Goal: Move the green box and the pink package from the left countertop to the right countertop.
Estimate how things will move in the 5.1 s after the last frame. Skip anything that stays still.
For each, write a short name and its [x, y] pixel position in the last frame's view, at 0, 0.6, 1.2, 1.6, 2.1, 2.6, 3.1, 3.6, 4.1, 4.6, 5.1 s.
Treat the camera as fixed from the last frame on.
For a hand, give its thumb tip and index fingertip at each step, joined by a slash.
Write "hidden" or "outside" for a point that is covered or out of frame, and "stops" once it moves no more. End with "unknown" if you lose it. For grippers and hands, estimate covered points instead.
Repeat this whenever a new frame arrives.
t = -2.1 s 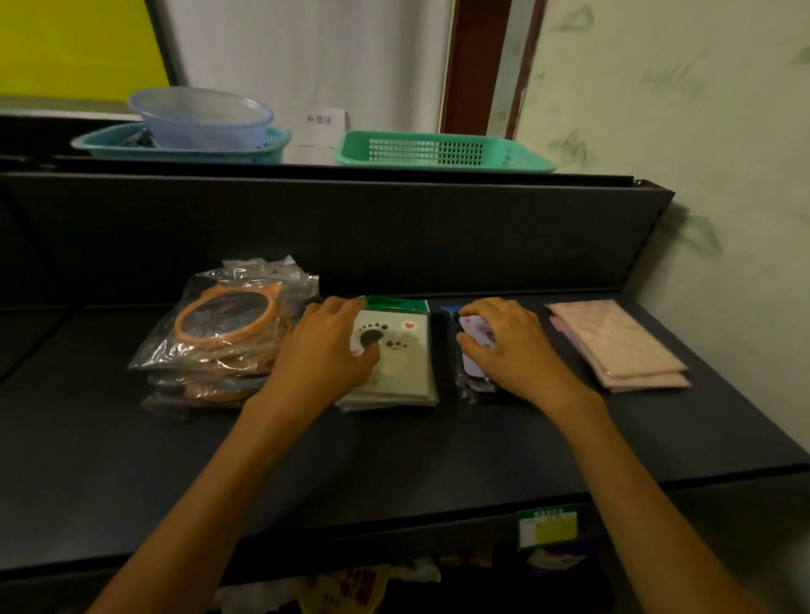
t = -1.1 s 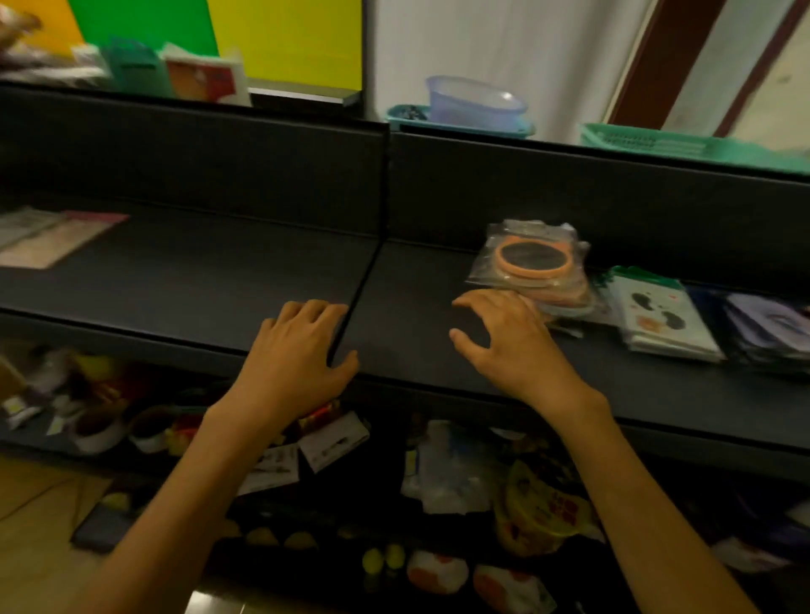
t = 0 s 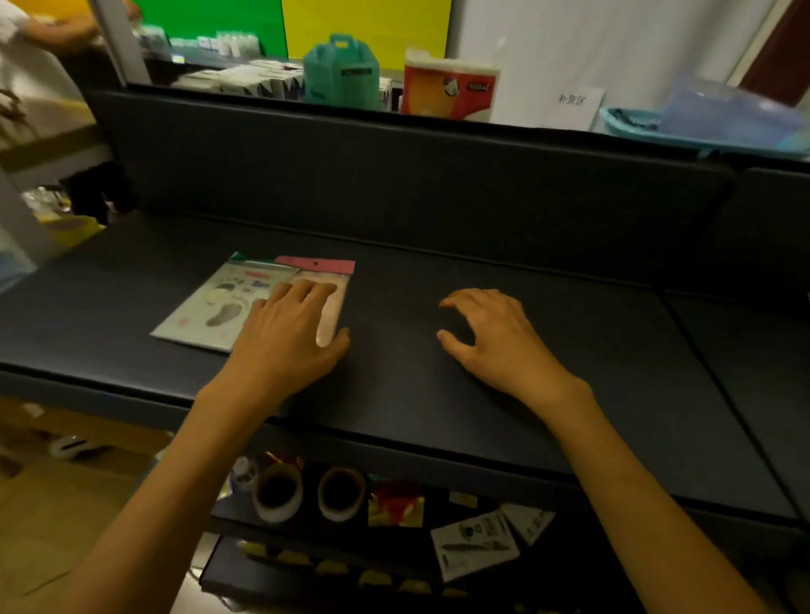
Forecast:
green footprint Happy Day package: [225, 304] [225, 304] [221, 297] [212, 281] [215, 281] [389, 349] outside outside outside outside outside
pink quilted package: [324, 286] [324, 286] [299, 307] [301, 310] [319, 316] [525, 412] outside outside outside outside outside
left hand: [349, 329]/[333, 275] [239, 316]/[241, 270] [223, 311]/[208, 237] [207, 289]/[192, 244] [207, 288]/[198, 236] [382, 359]/[377, 285] outside outside outside outside outside
right hand: [437, 331]/[439, 298] [306, 315]/[324, 289] [233, 331]/[332, 288] [248, 348]/[337, 279] [295, 325]/[344, 294] [533, 429]/[612, 384] outside outside outside outside outside

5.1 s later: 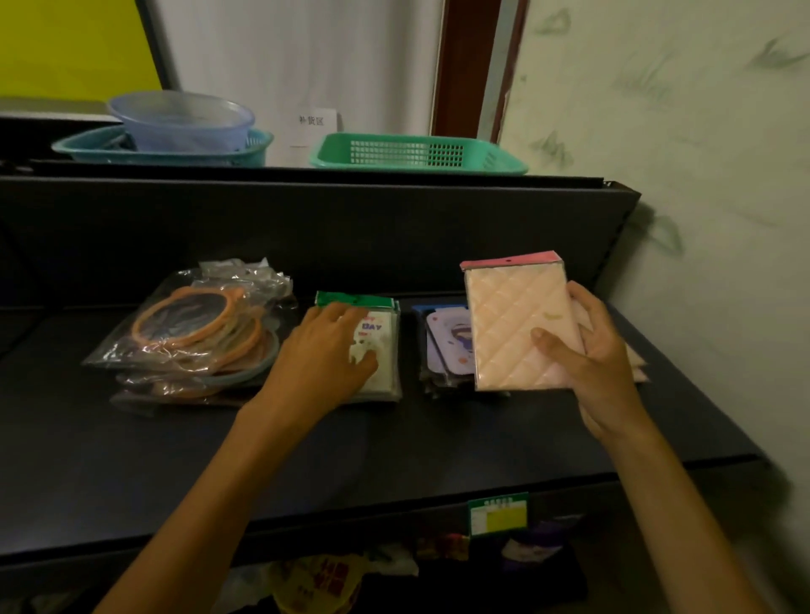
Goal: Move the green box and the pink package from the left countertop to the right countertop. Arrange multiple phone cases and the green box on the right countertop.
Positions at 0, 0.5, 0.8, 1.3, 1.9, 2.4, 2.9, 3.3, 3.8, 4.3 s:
pink quilted package: [523, 322] [632, 340] [605, 324] [602, 335] [594, 324] [636, 309] [618, 319] [590, 337] [607, 344] [607, 344]
stack of pink quilted packages: [628, 358] [628, 358] [628, 358] [628, 358] [582, 333] [624, 303] [609, 319] [585, 345] [605, 349] [605, 349]
stack of purple cartoon cases: [448, 346] [448, 346] [448, 346] [448, 346] [448, 346] [448, 346] [448, 346] [448, 346] [448, 346] [465, 340]
left hand: [374, 351]/[364, 298] [487, 344]/[479, 292] [528, 337]/[512, 285] [579, 345]/[560, 298] [620, 353]/[548, 304] [631, 344]/[591, 276] [622, 341]/[587, 296] [599, 348]/[551, 340] [481, 334]/[451, 297] [469, 348]/[445, 330]
right hand: [537, 330]/[567, 282] [639, 342]/[669, 303] [609, 320]/[621, 285] [613, 330]/[632, 296] [597, 344]/[609, 317] [625, 341]/[646, 297] [635, 329]/[634, 311] [615, 337]/[618, 339] [525, 331]/[526, 310] [464, 333]/[482, 327]

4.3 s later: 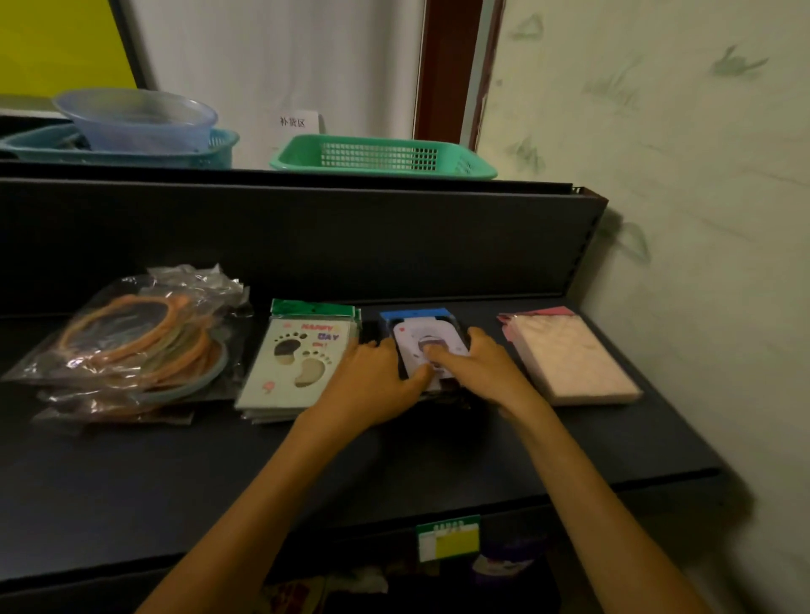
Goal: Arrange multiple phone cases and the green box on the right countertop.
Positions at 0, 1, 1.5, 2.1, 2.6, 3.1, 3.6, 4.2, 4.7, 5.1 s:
green footprint Happy Day package: [299, 357] [299, 357] [299, 357] [299, 357] [299, 357] [299, 357] [321, 348] [332, 337] [335, 332] [338, 326]
stack of purple cartoon cases: [427, 351] [476, 320] [487, 320] [467, 343] [465, 358] stops
stack of green footprint packages: [300, 366] [300, 366] [300, 366] [300, 366] [300, 366] [300, 366] [322, 358] [335, 326] stops
left hand: [428, 360]/[406, 340] [479, 357]/[434, 292] [474, 358]/[444, 301] [466, 344]/[437, 351] [419, 330]/[390, 306] [297, 363]/[271, 321] [326, 367]/[286, 324] [323, 364]/[280, 296] [330, 359]/[300, 303] [333, 357]/[304, 307]
right hand: [424, 344]/[446, 337] [463, 350]/[478, 304] [478, 351]/[493, 306] [473, 338]/[471, 335] [458, 323]/[467, 300] [331, 354]/[349, 324] [318, 370]/[345, 334] [344, 365]/[361, 314] [343, 360]/[361, 324] [347, 355]/[371, 321]

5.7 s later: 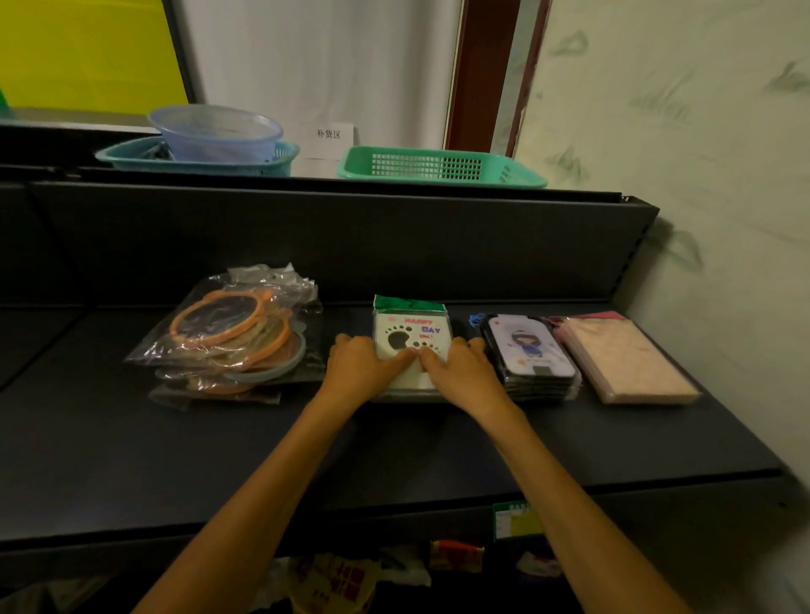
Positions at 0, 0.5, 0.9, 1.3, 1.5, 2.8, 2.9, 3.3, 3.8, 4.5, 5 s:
stack of bagged orange round mirrors: [229, 334] [229, 334] [229, 334] [231, 329] [242, 317] [254, 312] [255, 314] [256, 312] [254, 315] [267, 326] [266, 324]
left hand: [412, 352]/[374, 353] [342, 348]/[323, 299] [205, 321]/[191, 278] [210, 321]/[221, 320] [233, 328]/[221, 299] [242, 372]/[221, 296] [241, 376]/[225, 297] [239, 372]/[226, 295] [233, 339]/[230, 311] [249, 319]/[242, 322] [247, 316]/[230, 308]
right hand: [422, 346]/[442, 345] [378, 348]/[393, 309] [279, 329]/[300, 295] [227, 298]/[279, 332] [227, 327]/[266, 315] [242, 367]/[287, 304] [240, 369]/[281, 310] [245, 367]/[286, 309] [252, 333]/[273, 334] [276, 315]/[321, 319] [275, 316]/[313, 312]

